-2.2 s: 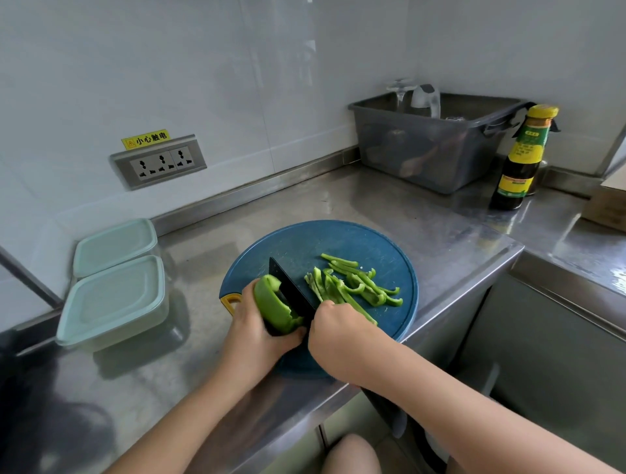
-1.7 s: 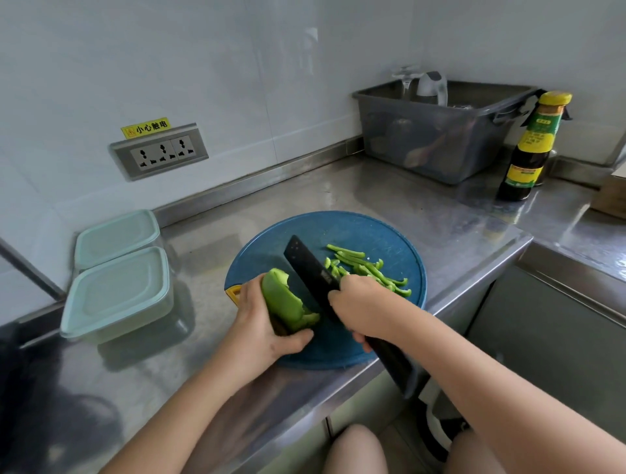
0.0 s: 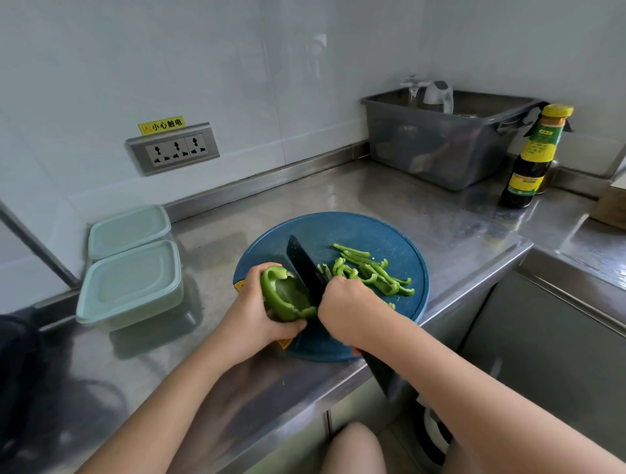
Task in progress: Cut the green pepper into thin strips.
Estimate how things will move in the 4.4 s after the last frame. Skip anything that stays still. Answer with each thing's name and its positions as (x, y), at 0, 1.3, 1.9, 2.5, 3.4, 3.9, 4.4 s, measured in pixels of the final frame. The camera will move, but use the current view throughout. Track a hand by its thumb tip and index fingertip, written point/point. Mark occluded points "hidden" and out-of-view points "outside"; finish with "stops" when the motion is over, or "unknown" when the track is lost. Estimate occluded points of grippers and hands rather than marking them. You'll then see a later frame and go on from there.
black kitchen knife: (312, 277) (309, 281) (303, 281) (319, 278) (304, 276) (301, 283) (291, 280)
left hand: (306, 325)/(283, 266) (311, 319)/(280, 270) (314, 322)/(286, 275) (308, 321)/(282, 266) (316, 325)/(283, 276) (318, 325)/(300, 291) (305, 331)/(287, 293)
right hand: (328, 298)/(334, 307) (332, 312)/(340, 317) (322, 307)/(319, 313) (349, 313)/(354, 324) (322, 303)/(338, 320) (326, 314)/(332, 327) (304, 307)/(305, 310)

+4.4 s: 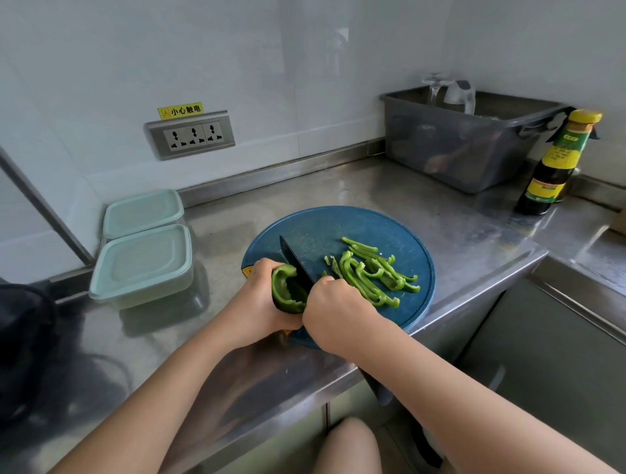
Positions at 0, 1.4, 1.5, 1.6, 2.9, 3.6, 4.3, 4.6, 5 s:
black kitchen knife: (300, 271) (320, 273) (319, 275) (318, 276) (302, 272) (322, 254) (303, 295) (305, 294) (309, 298)
green bell pepper piece: (287, 290) (300, 292) (300, 292) (298, 291) (291, 291) stops
left hand: (311, 322)/(296, 284) (323, 318)/(291, 266) (324, 319)/(290, 267) (325, 319)/(289, 268) (317, 319)/(292, 273) (314, 322)/(291, 267) (323, 318)/(292, 279) stops
right hand: (312, 298)/(313, 302) (339, 301)/(351, 319) (337, 301)/(352, 320) (338, 308)/(351, 323) (331, 317)/(328, 314) (338, 280)/(354, 298) (336, 388)/(340, 346) (338, 382)/(342, 344) (360, 384)/(350, 349)

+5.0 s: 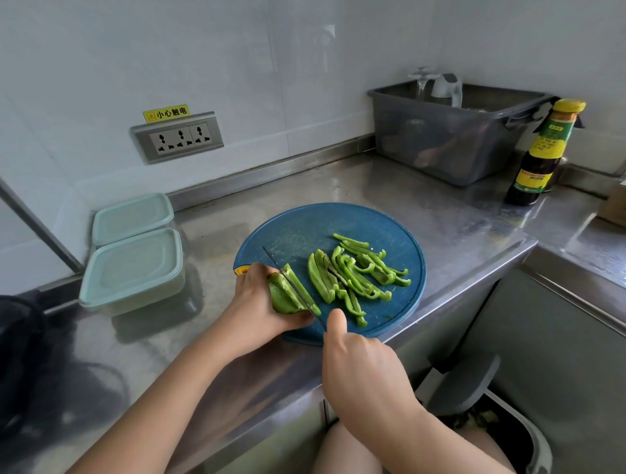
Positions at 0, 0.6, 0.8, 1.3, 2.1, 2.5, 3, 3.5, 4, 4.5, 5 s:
black kitchen knife: (300, 297) (312, 292) (307, 291) (297, 282) (279, 268) (306, 282) (307, 279) (303, 276) (314, 275) (310, 275) (300, 274)
left hand: (315, 318)/(282, 277) (317, 311)/(279, 273) (314, 312)/(282, 275) (311, 315)/(282, 275) (295, 317)/(271, 287) (303, 305)/(269, 269) (310, 320)/(278, 270) (314, 310)/(280, 268) (312, 321)/(283, 259) (317, 317)/(283, 260) (317, 317)/(280, 260)
right hand: (354, 381)/(343, 346) (340, 332)/(343, 335) (336, 332)/(339, 334) (335, 329)/(324, 318) (306, 304)/(308, 286) (333, 309)/(331, 312) (326, 304)/(342, 321) (321, 312)/(335, 323) (327, 301)/(344, 322) (324, 301)/(339, 321) (318, 302)/(329, 317)

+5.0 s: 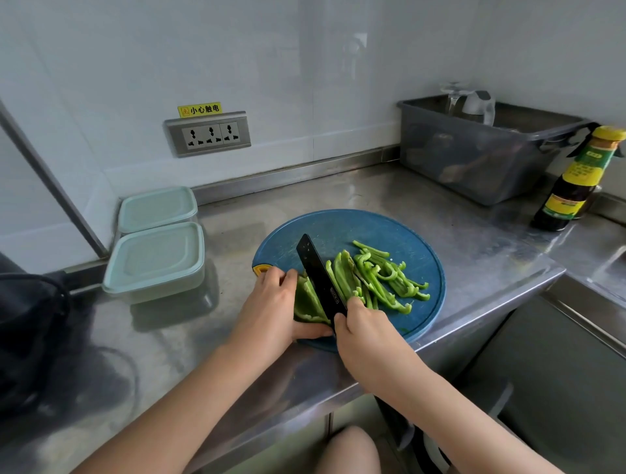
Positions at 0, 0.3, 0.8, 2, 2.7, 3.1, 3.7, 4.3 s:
black kitchen knife: (322, 281) (313, 282) (299, 262) (322, 275) (322, 281) (315, 280) (300, 276) (301, 274)
left hand: (334, 326)/(300, 264) (328, 326)/(302, 273) (321, 330)/(300, 289) (328, 310)/(306, 251) (330, 309)/(311, 244) (327, 312)/(310, 256) (317, 315)/(299, 273) (312, 315)/(295, 257)
right hand: (337, 311)/(348, 327) (329, 314)/(325, 311) (310, 290)/(314, 299) (339, 302)/(353, 320) (335, 312)/(347, 329) (333, 312)/(343, 329) (327, 317)/(327, 309) (319, 306)/(321, 312)

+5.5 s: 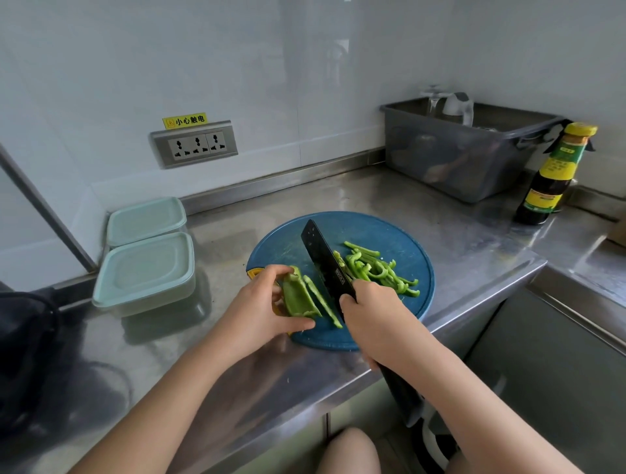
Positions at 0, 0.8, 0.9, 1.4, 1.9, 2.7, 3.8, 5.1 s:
black kitchen knife: (330, 267) (305, 281) (306, 276) (325, 305) (355, 266) (319, 280) (308, 280) (314, 287)
green bell pepper piece: (297, 294) (287, 298) (285, 298) (271, 281) (293, 290) (302, 297) stops
pile of green pepper strips: (374, 271) (374, 271) (374, 271) (374, 271) (357, 270) (364, 272) stops
left hand: (318, 328)/(297, 269) (308, 324)/(280, 271) (305, 325)/(278, 272) (292, 306)/(263, 256) (311, 317)/(289, 265) (323, 322)/(295, 275) (323, 315)/(295, 273) (292, 275)/(290, 276)
right hand: (347, 295)/(354, 312) (321, 307)/(331, 322) (322, 303)/(331, 319) (343, 332)/(350, 346) (377, 291)/(380, 307) (331, 306)/(346, 324) (331, 303)/(328, 311) (338, 320)/(339, 320)

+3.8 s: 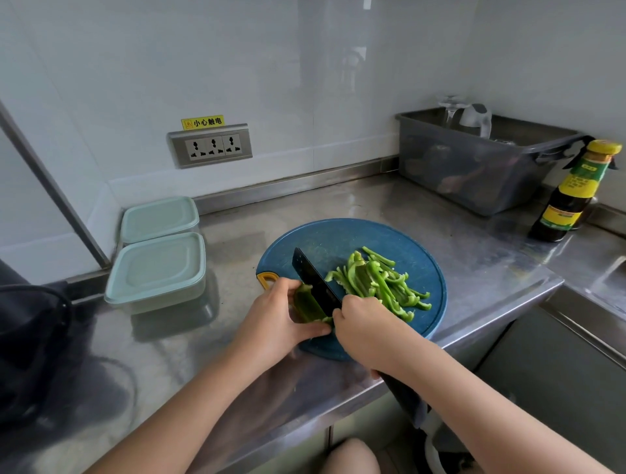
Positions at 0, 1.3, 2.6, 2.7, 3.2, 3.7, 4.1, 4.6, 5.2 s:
black kitchen knife: (319, 287) (324, 295) (336, 281) (334, 280) (330, 289) (324, 289) (320, 287) (317, 284) (317, 281)
green bell pepper piece: (307, 304) (311, 303) (316, 300) (316, 300) (314, 302) (311, 302) (310, 300) (310, 300) (306, 291)
left hand: (332, 324)/(306, 279) (302, 281)/(301, 281) (302, 281)/(304, 273) (302, 281)/(304, 273) (301, 282)/(299, 276) (299, 282)/(293, 278) (300, 279)/(293, 281) (300, 281)/(298, 286) (292, 274)/(287, 278)
right hand: (341, 312)/(337, 319) (348, 330)/(348, 330) (349, 301)/(364, 329) (347, 303)/(362, 329) (344, 312)/(360, 337) (346, 320)/(355, 331) (343, 318)/(346, 321) (345, 318)/(341, 317) (352, 316)/(347, 320)

